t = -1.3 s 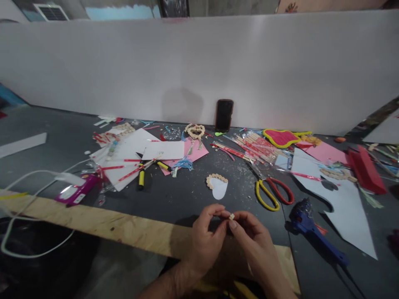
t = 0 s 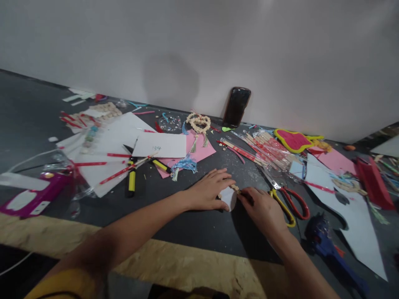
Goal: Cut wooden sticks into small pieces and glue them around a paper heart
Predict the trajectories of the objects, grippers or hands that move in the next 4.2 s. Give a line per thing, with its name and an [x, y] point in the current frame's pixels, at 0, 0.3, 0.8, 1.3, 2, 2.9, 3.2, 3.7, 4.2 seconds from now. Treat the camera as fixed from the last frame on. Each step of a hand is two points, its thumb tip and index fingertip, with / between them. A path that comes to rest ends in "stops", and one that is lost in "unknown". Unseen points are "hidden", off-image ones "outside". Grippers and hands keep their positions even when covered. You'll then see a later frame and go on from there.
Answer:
right hand: [241, 194]/[242, 195] [242, 195]/[240, 195] [240, 194]/[241, 194] [240, 195]/[240, 194] [240, 195]/[240, 193] [253, 215]/[247, 202] [246, 208]/[243, 197] [245, 209]/[240, 197] [244, 208]/[239, 197]

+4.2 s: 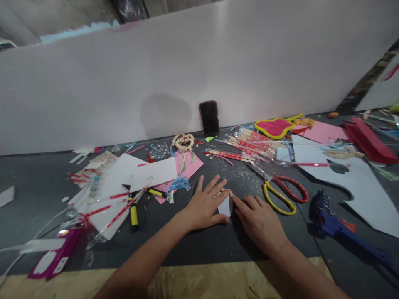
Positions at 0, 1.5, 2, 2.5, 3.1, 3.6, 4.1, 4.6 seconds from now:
bundle of blue and white strings: [178, 184] [178, 184] [178, 184] [181, 181] [168, 168] [159, 175] stops
right hand: [239, 208]/[233, 198] [261, 239]/[249, 228] [276, 258]/[259, 244] [309, 263]/[292, 245] [319, 273]/[300, 253] [322, 270]/[301, 247] [332, 270]/[311, 248] [283, 231]/[277, 230]

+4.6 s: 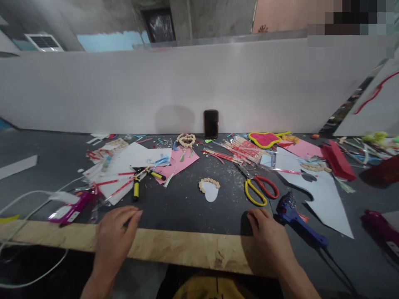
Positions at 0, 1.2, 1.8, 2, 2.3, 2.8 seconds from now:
left hand: [139, 212]/[139, 212] [212, 193]/[213, 178] [207, 190]/[207, 175] [205, 201]/[207, 183] [202, 219]/[207, 199] [201, 230]/[206, 210]
right hand: [252, 214]/[248, 215] [232, 197]/[224, 190] [236, 195]/[229, 189] [243, 203]/[238, 202] [293, 225]/[301, 213] [304, 229]/[302, 216]

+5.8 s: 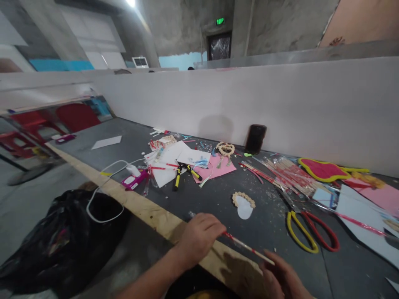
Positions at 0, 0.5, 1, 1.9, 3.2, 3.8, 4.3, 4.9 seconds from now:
scissors with red and yellow handles: [302, 218] [302, 218] [302, 218] [309, 221] [292, 284] [296, 291] [292, 285] [290, 288]
long wooden stick: [243, 245] [260, 255] [302, 262] [226, 238] [244, 253] [243, 258] [240, 257] [244, 259]
clear and red plastic stick wrapper: [223, 233] [226, 238] [198, 207] [164, 169] stops
left hand: [218, 229]/[225, 231] [216, 235]/[224, 232] [203, 189]/[211, 177] [249, 237]/[256, 241] [279, 250]/[279, 262] [283, 264]/[284, 275] [277, 260]/[278, 261] [281, 268]/[281, 271]

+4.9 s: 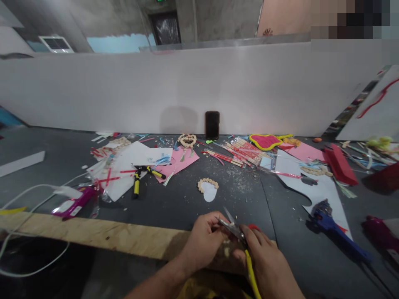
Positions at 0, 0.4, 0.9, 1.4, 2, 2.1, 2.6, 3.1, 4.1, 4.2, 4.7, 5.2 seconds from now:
left hand: [233, 230]/[233, 232] [233, 236]/[233, 233] [238, 229]/[235, 233] [231, 221]/[232, 222] [236, 228]/[233, 231] [235, 227]/[233, 230] [234, 230]/[230, 228] [236, 227]/[235, 227] [233, 231]/[236, 233] [234, 227]/[236, 231] [233, 221]/[237, 227] [236, 232]/[235, 233]
right hand: [239, 246]/[238, 227] [238, 251]/[238, 224] [242, 247]/[240, 232] [241, 244]/[240, 227] [241, 244]/[239, 233] [239, 244]/[239, 236] [233, 254]/[240, 226] [241, 242]/[240, 236] [242, 244]/[240, 232] [240, 241]/[240, 237] [240, 240]/[239, 229] [240, 244]/[239, 233]

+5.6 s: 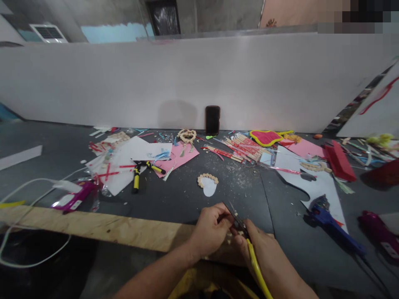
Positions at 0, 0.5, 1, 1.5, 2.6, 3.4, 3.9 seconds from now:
scissors with red and yellow handles: [245, 233] [248, 231] [269, 209] [268, 200] stops
long wooden stick: [206, 228] [206, 229] [198, 213] [202, 224] [192, 229] [190, 227] [192, 225]
left hand: [235, 217]/[238, 223] [239, 214]/[238, 222] [220, 200]/[219, 207] [229, 214]/[230, 218] [226, 217]/[229, 221] [218, 216]/[221, 219] [223, 217]/[224, 222]
right hand: [237, 234]/[240, 236] [239, 237]/[238, 223] [262, 215]/[266, 199] [260, 204]/[257, 201] [236, 219]/[233, 224] [246, 212]/[241, 209] [266, 209]/[271, 195]

